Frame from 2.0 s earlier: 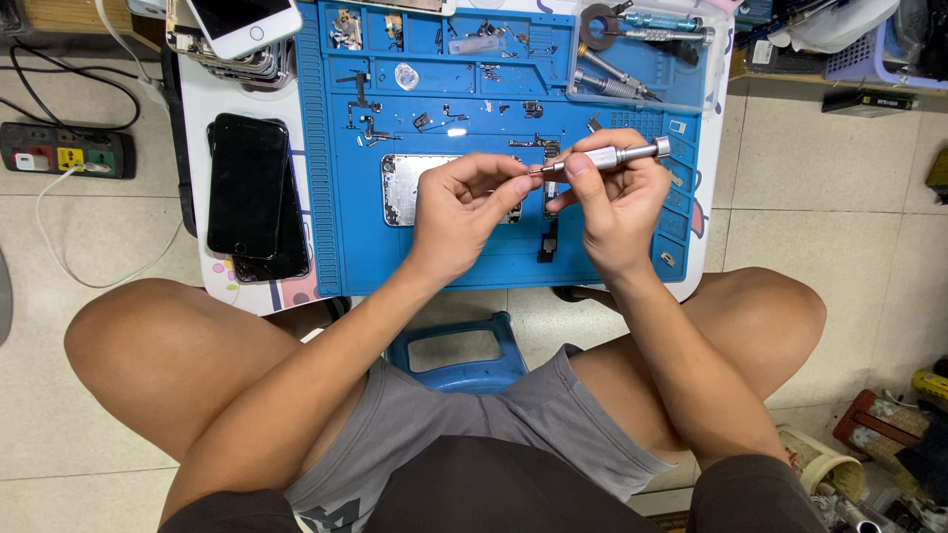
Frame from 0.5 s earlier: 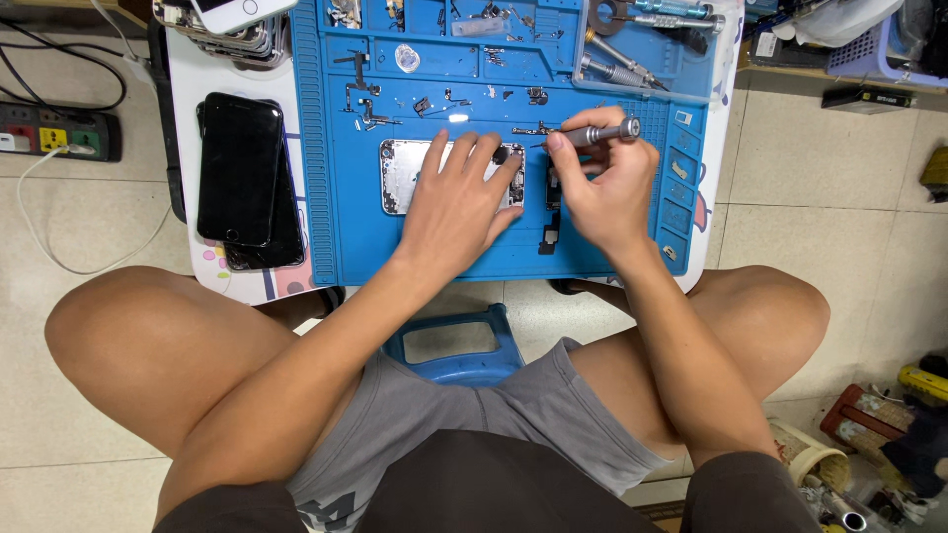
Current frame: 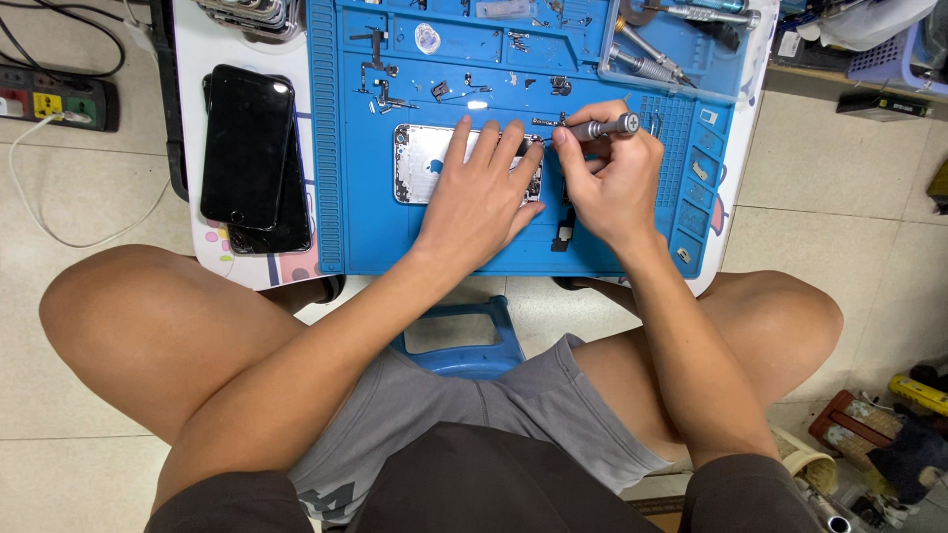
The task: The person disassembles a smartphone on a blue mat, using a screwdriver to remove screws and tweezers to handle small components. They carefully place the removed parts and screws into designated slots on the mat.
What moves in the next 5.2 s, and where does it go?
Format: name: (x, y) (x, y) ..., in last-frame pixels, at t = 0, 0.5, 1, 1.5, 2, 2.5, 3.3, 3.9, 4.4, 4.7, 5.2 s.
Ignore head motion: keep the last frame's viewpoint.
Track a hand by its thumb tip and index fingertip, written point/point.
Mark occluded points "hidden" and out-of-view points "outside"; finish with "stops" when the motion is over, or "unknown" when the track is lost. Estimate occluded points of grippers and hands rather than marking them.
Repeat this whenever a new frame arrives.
silver precision screwdriver: (592, 130) (591, 130) (584, 134) (585, 119) (570, 127) (567, 126) (571, 128) (565, 132) (626, 124) (661, 132) (658, 142)
right hand: (567, 127)/(576, 126) (560, 127)/(570, 129) (556, 131)/(564, 130) (548, 132)/(597, 82) (572, 105)/(561, 101) (570, 107)/(564, 81) (584, 105)/(571, 91) (572, 106)/(559, 98) (652, 101)/(636, 75) (699, 113)/(680, 82) (688, 125)/(675, 94)

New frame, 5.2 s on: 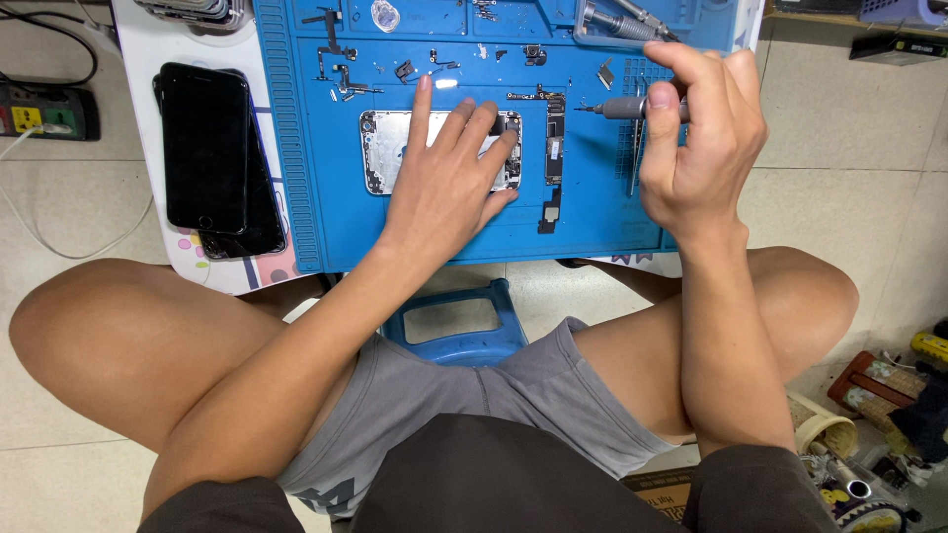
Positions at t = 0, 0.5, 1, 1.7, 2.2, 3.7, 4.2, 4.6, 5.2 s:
silver precision screwdriver: (635, 108) (623, 111) (618, 113) (563, 139) (538, 163) (592, 145) (626, 136) (605, 143) (582, 130)
left hand: (517, 194)/(512, 131) (518, 193)/(511, 125) (516, 192)/(512, 126) (513, 194)/(513, 127) (502, 197)/(488, 133) (500, 188)/(513, 129) (501, 189)/(512, 128) (510, 192)/(512, 123) (507, 189)/(515, 114)
right hand: (665, 87)/(651, 53) (652, 91)/(636, 59) (643, 91)/(629, 58) (545, 135)/(535, 127) (532, 162)/(526, 152) (570, 127)/(562, 123) (618, 111)/(611, 124) (609, 110)/(603, 125) (586, 100)/(588, 114)

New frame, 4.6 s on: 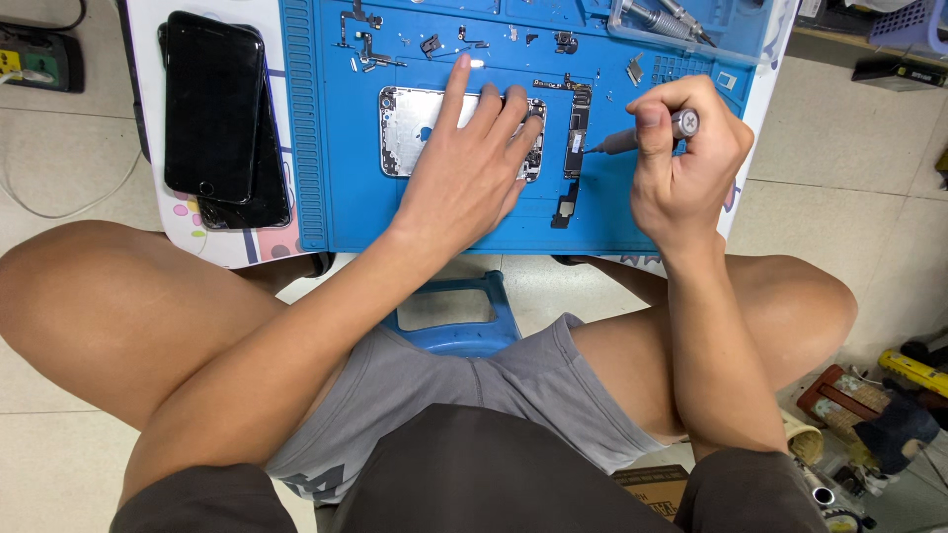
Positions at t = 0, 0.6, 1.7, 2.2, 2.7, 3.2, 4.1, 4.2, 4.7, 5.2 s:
silver precision screwdriver: (640, 138) (615, 122) (588, 126) (582, 131) (580, 133) (581, 131) (570, 132) (579, 133) (563, 132) (560, 134)
right hand: (652, 102)/(637, 119) (625, 90)/(621, 107) (584, 105)/(596, 119) (577, 111)/(590, 127) (576, 113)/(588, 128) (577, 110)/(589, 126) (556, 136)/(575, 115) (558, 118)/(586, 120) (571, 116)/(564, 100) (576, 123)/(560, 106)

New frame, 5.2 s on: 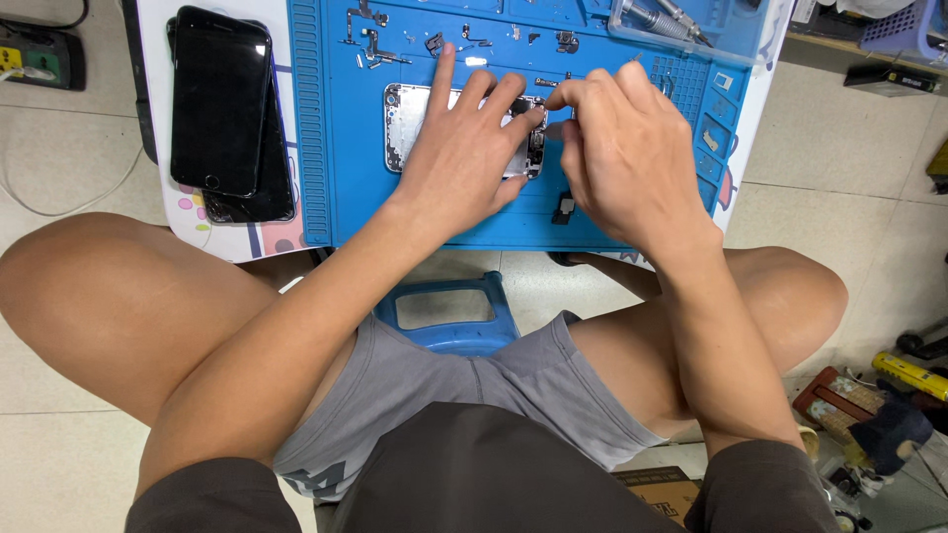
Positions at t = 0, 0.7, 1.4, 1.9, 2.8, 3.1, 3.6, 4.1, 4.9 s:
right hand: (578, 120)/(562, 103) (559, 120)/(566, 103) (579, 126)/(568, 109) (566, 129)/(566, 112) (572, 138)/(567, 116) (571, 136)/(567, 116) (568, 128)/(577, 111) (576, 113)/(579, 110) (578, 144)/(582, 125)

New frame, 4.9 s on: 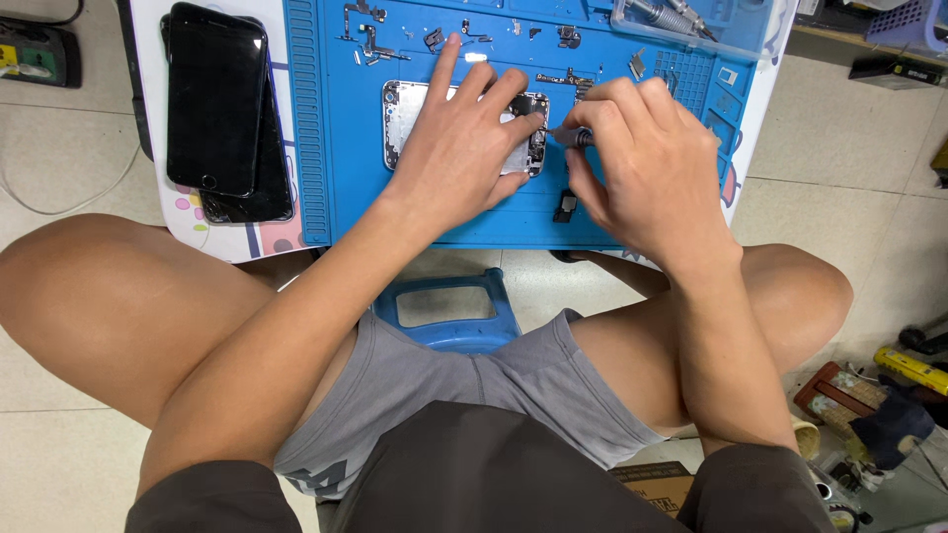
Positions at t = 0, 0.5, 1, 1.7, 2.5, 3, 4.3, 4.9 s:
right hand: (580, 140)/(585, 121) (561, 125)/(587, 123) (572, 129)/(593, 123) (564, 120)/(587, 103) (574, 122)/(581, 102) (566, 115)/(593, 112) (566, 126)/(585, 106) (574, 133)/(582, 119)

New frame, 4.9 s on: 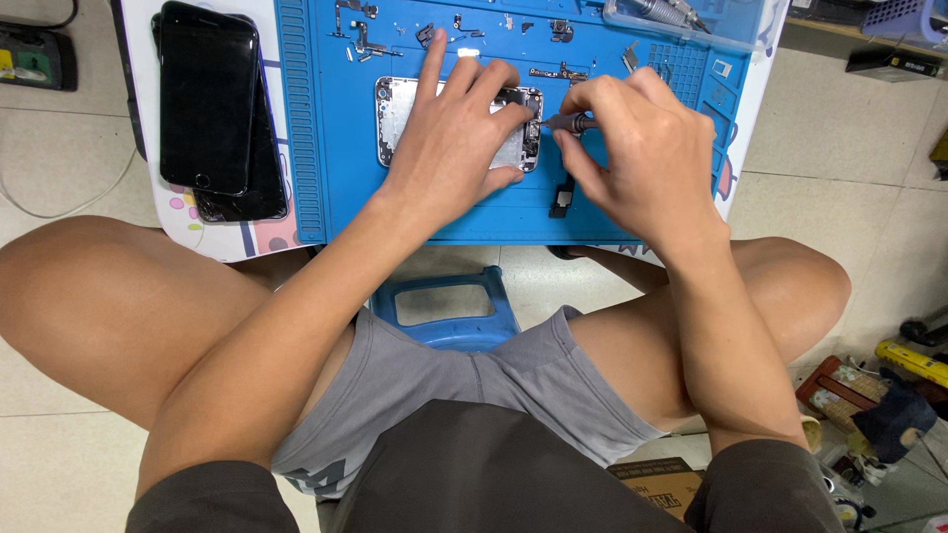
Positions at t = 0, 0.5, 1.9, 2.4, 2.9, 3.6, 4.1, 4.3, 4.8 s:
silver precision screwdriver: (581, 123) (606, 133) (565, 140) (573, 138) (576, 135) (678, 68) (734, 18) (722, 19) hidden
left hand: (518, 173)/(526, 110) (521, 177)/(533, 121) (525, 175)/(521, 110) (527, 146)/(520, 114) (523, 132)/(523, 113) (537, 134)/(529, 122) (538, 133)/(528, 125) (537, 137)/(531, 126) (537, 140)/(529, 123)
right hand: (569, 127)/(577, 113) (591, 134)/(607, 120) (556, 148)/(560, 124) (599, 153)/(572, 130) (568, 131)/(582, 122) (661, 70)/(685, 52) outside outside (669, 52)/(672, 59)

